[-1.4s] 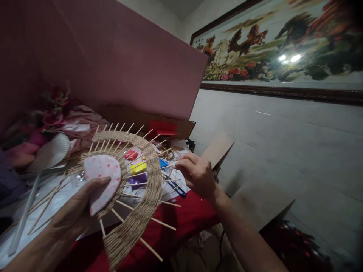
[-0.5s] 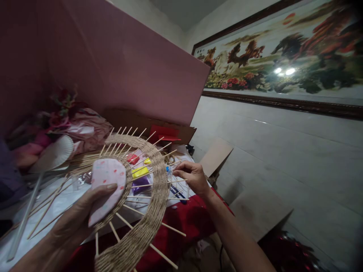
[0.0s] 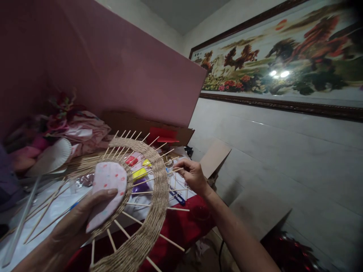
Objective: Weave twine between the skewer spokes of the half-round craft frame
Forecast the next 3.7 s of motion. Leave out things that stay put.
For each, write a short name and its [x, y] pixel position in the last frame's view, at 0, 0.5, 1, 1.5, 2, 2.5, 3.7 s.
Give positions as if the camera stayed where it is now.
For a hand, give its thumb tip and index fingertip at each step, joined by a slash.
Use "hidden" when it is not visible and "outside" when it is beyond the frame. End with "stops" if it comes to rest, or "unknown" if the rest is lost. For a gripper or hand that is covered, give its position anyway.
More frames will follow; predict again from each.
half-round woven skewer frame: [130, 192] [131, 194] [132, 193] [129, 193] [127, 191] [120, 185] [118, 184]
loose strand of jute twine: [175, 178] [176, 176] [179, 174] [198, 178] [222, 187] [212, 156] [173, 167]
left hand: [120, 194]/[125, 186] [123, 196]/[124, 190] [122, 197]/[122, 189] [114, 197]/[122, 189] [115, 201]/[119, 187] [101, 195]/[111, 182] [96, 194]/[103, 179]
right hand: [174, 168]/[174, 170] [179, 164]/[181, 165] [180, 164]/[183, 165] [204, 171]/[204, 173] [229, 172]/[226, 177] [224, 88]/[211, 99] [172, 147]/[170, 149]

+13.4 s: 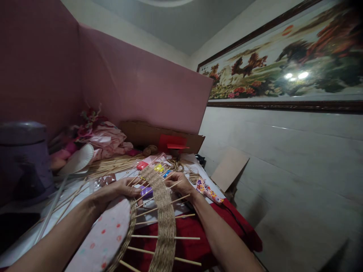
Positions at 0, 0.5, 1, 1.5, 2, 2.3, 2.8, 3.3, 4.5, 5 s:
half-round woven skewer frame: [137, 223] [137, 226] [137, 229] [140, 230] [142, 229] [144, 229] [144, 228] [142, 230] [149, 230] [149, 227]
left hand: [144, 193]/[153, 186] [144, 198]/[152, 189] [145, 201]/[152, 195] [147, 203]/[156, 195] [149, 206]/[159, 197] [150, 204]/[160, 195] [150, 206]/[159, 197] [151, 207]/[159, 200] [155, 190]/[166, 192] [153, 194]/[163, 185]
right hand: [165, 182]/[166, 184] [170, 175]/[171, 177] [171, 173]/[174, 174] [166, 180]/[168, 181] [163, 183]/[166, 185] [163, 183]/[165, 184] [169, 174]/[170, 176] [172, 171]/[173, 172] [159, 185]/[163, 185] [157, 188]/[161, 185]

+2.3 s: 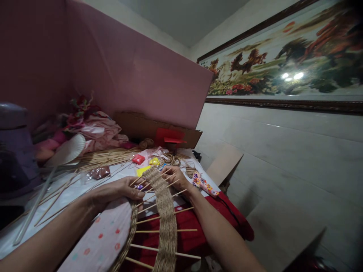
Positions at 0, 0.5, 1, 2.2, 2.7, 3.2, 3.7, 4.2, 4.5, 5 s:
half-round woven skewer frame: [139, 221] [139, 220] [138, 223] [145, 222] [145, 220] [145, 216] [146, 206] [146, 172] [146, 153] [162, 141]
loose strand of jute twine: [170, 181] [170, 178] [171, 177] [168, 179] hidden hidden hidden [160, 200] stops
left hand: [146, 196]/[156, 188] [146, 198]/[156, 189] [147, 199]/[155, 192] [152, 182]/[163, 185] [150, 186]/[160, 177] [148, 182]/[154, 177] [129, 167]/[133, 162] unknown
right hand: [159, 175]/[161, 177] [166, 167]/[167, 169] [169, 163]/[170, 165] [155, 177]/[159, 178] [153, 181]/[157, 177] [152, 184]/[156, 181] [167, 170]/[167, 166] [223, 155]/[218, 157] [133, 202]/[130, 198] [162, 152]/[165, 150]

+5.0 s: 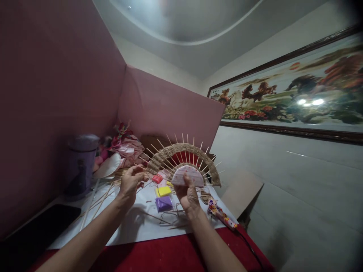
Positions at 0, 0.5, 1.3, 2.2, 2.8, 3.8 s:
half-round woven skewer frame: [184, 164] [185, 168] [187, 168] [190, 169] [190, 169] [186, 175]
loose strand of jute twine: [168, 217] [163, 206] [159, 205] [159, 203] [157, 210] [153, 211]
left hand: [151, 175]/[147, 166] [152, 177]/[153, 173] [151, 177]/[150, 181] [151, 179]/[152, 180] [147, 180]/[147, 182] [155, 181]/[152, 184]
right hand: [184, 174]/[186, 172] [186, 179]/[187, 177] [188, 179]/[189, 177] [190, 178]/[191, 176] [188, 180]/[190, 178] [192, 180]/[195, 178]

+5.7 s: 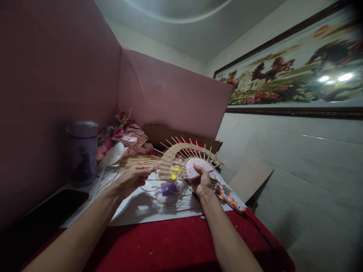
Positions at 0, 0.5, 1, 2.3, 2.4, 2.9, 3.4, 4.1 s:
half-round woven skewer frame: [188, 162] [189, 161] hidden [183, 164] [183, 164] [184, 165] [185, 165] [181, 168]
loose strand of jute twine: [158, 194] [152, 190] [149, 191] [149, 192] stops
left hand: [154, 171]/[156, 169] [153, 170]/[152, 170] [152, 164]/[149, 167] unknown

